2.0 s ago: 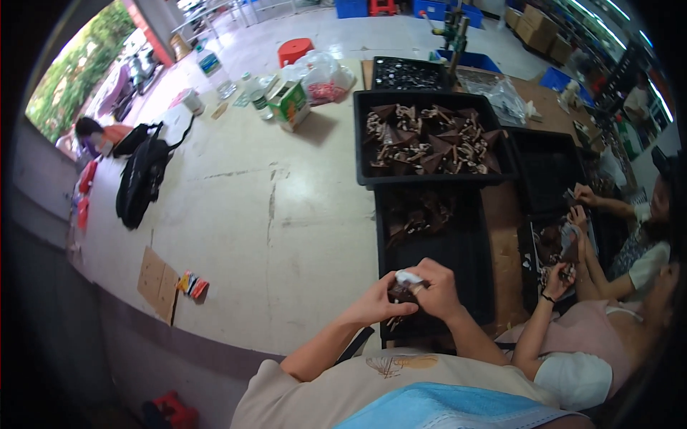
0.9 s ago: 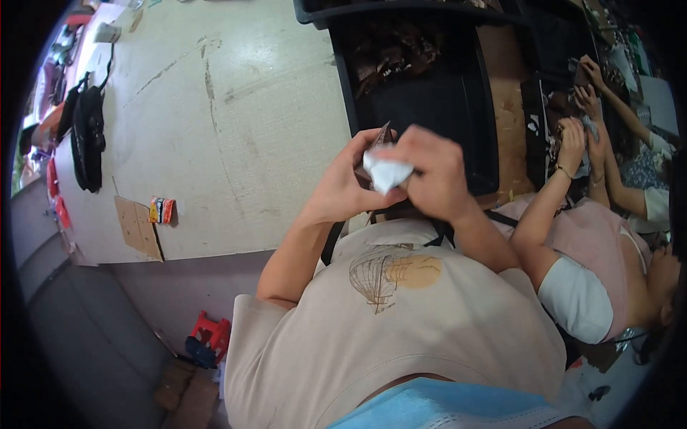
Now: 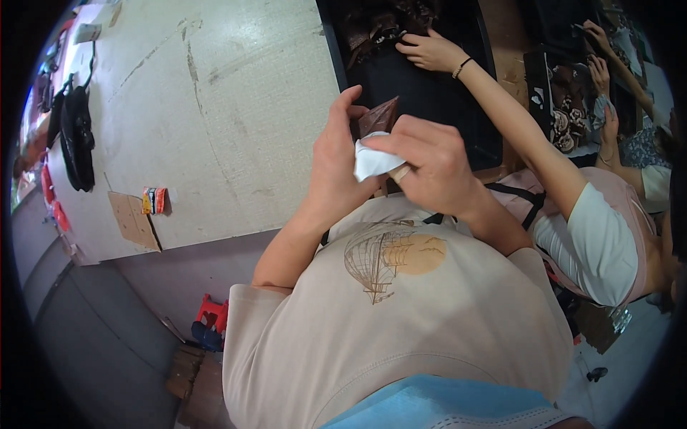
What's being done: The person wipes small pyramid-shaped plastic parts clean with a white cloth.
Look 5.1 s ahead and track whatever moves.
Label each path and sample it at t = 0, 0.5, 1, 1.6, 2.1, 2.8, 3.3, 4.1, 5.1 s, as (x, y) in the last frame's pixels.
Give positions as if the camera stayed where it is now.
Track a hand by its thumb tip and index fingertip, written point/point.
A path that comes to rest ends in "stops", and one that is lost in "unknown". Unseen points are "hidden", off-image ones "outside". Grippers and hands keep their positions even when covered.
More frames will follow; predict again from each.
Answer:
brown pyramid-shaped plastic part: (377, 120) (374, 132) (364, 135) (377, 127) (391, 133) (409, 116) (384, 125) (392, 138) (375, 129)
white cloth: (375, 160) (386, 181) (381, 168) (361, 163) (402, 171) (414, 155) (383, 152) (393, 154) (394, 151)
left hand: (390, 159)/(360, 90) (397, 154)/(348, 90) (400, 164)/(372, 116) (379, 158)/(376, 122) (394, 156)/(386, 118) (390, 148)/(394, 116) (370, 156)/(374, 120) (392, 174)/(391, 133) (387, 161)/(383, 115)
right hand: (389, 153)/(373, 142) (391, 174)/(382, 161) (388, 165)/(379, 151) (376, 160)/(372, 149) (403, 168)/(402, 156) (412, 156)/(411, 142) (387, 155)/(387, 144) (400, 158)/(394, 143) (398, 155)/(399, 144)

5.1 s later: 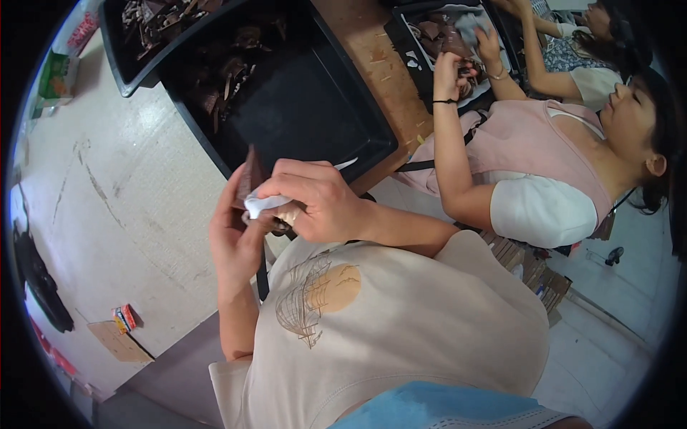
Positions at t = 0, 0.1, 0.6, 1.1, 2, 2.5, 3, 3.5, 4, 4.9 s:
brown pyramid-shaped plastic part: (248, 184) (251, 182) (244, 185) (238, 180) (234, 183) (249, 178) (260, 170) (253, 170) (260, 191) (265, 165)
white cloth: (264, 203) (266, 200) (271, 197) (265, 197) (293, 196) (268, 209) (281, 183) (269, 184) (280, 195) (253, 201)
left hand: (272, 209)/(250, 167) (271, 208)/(249, 168) (267, 208)/(247, 171) (261, 203)/(239, 167) (251, 209)/(227, 163) (264, 206)/(238, 173) (266, 199)/(235, 167) (273, 188)/(241, 163) (281, 220)/(267, 166) (279, 199)/(252, 165)
right hand: (272, 203)/(263, 195) (270, 203)/(264, 195) (270, 205)/(265, 197) (269, 200)/(266, 194) (282, 206)/(285, 193) (275, 204)/(261, 198) (281, 190)/(277, 182) (271, 190)/(267, 182) (275, 202)/(277, 191) (263, 201)/(257, 196)

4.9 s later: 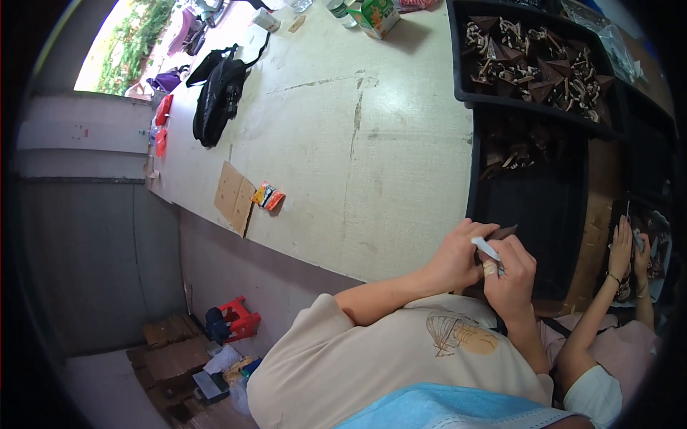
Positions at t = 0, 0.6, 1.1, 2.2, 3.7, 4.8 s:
brown pyramid-shaped plastic part: (500, 234) (493, 233) (497, 207) (492, 208) (550, 278) (510, 250)
white cloth: (485, 248) (495, 252) (660, 169) (645, 167) (635, 248) (517, 273)
left hand: (486, 262)/(494, 227) (486, 256)/(488, 220) (503, 226)/(500, 205) (490, 233)/(495, 199) (542, 306)/(552, 265) (510, 277)/(514, 242)
right hand: (489, 253)/(491, 248) (498, 258)/(500, 253) (656, 162)/(658, 164) (651, 174)/(649, 169) (632, 246)/(636, 244) (514, 288)/(517, 277)

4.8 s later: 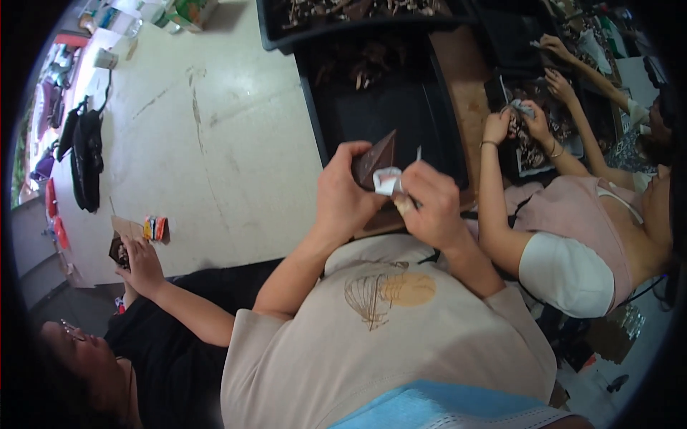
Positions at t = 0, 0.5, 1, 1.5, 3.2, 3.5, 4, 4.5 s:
brown pyramid-shaped plastic part: (372, 163) (372, 176) (381, 168) (376, 155) (354, 161) (352, 146) (374, 189) (399, 188)
white cloth: (388, 180) (395, 152) (413, 140) (399, 126) (358, 132) (357, 172) (404, 160) (433, 160)
left hand: (388, 188)/(373, 153) (399, 194)/(379, 158) (395, 184)/(391, 160) (358, 148)/(376, 146) (372, 173)/(337, 120) (371, 180)/(329, 124) (392, 210)/(360, 143) (397, 220)/(415, 182)
right hand: (394, 196)/(388, 183) (395, 164)/(399, 159) (403, 153)/(407, 149) (391, 138)/(392, 134) (368, 148)/(363, 137) (362, 181)/(362, 173) (388, 161)/(382, 153) (411, 165)/(404, 140)

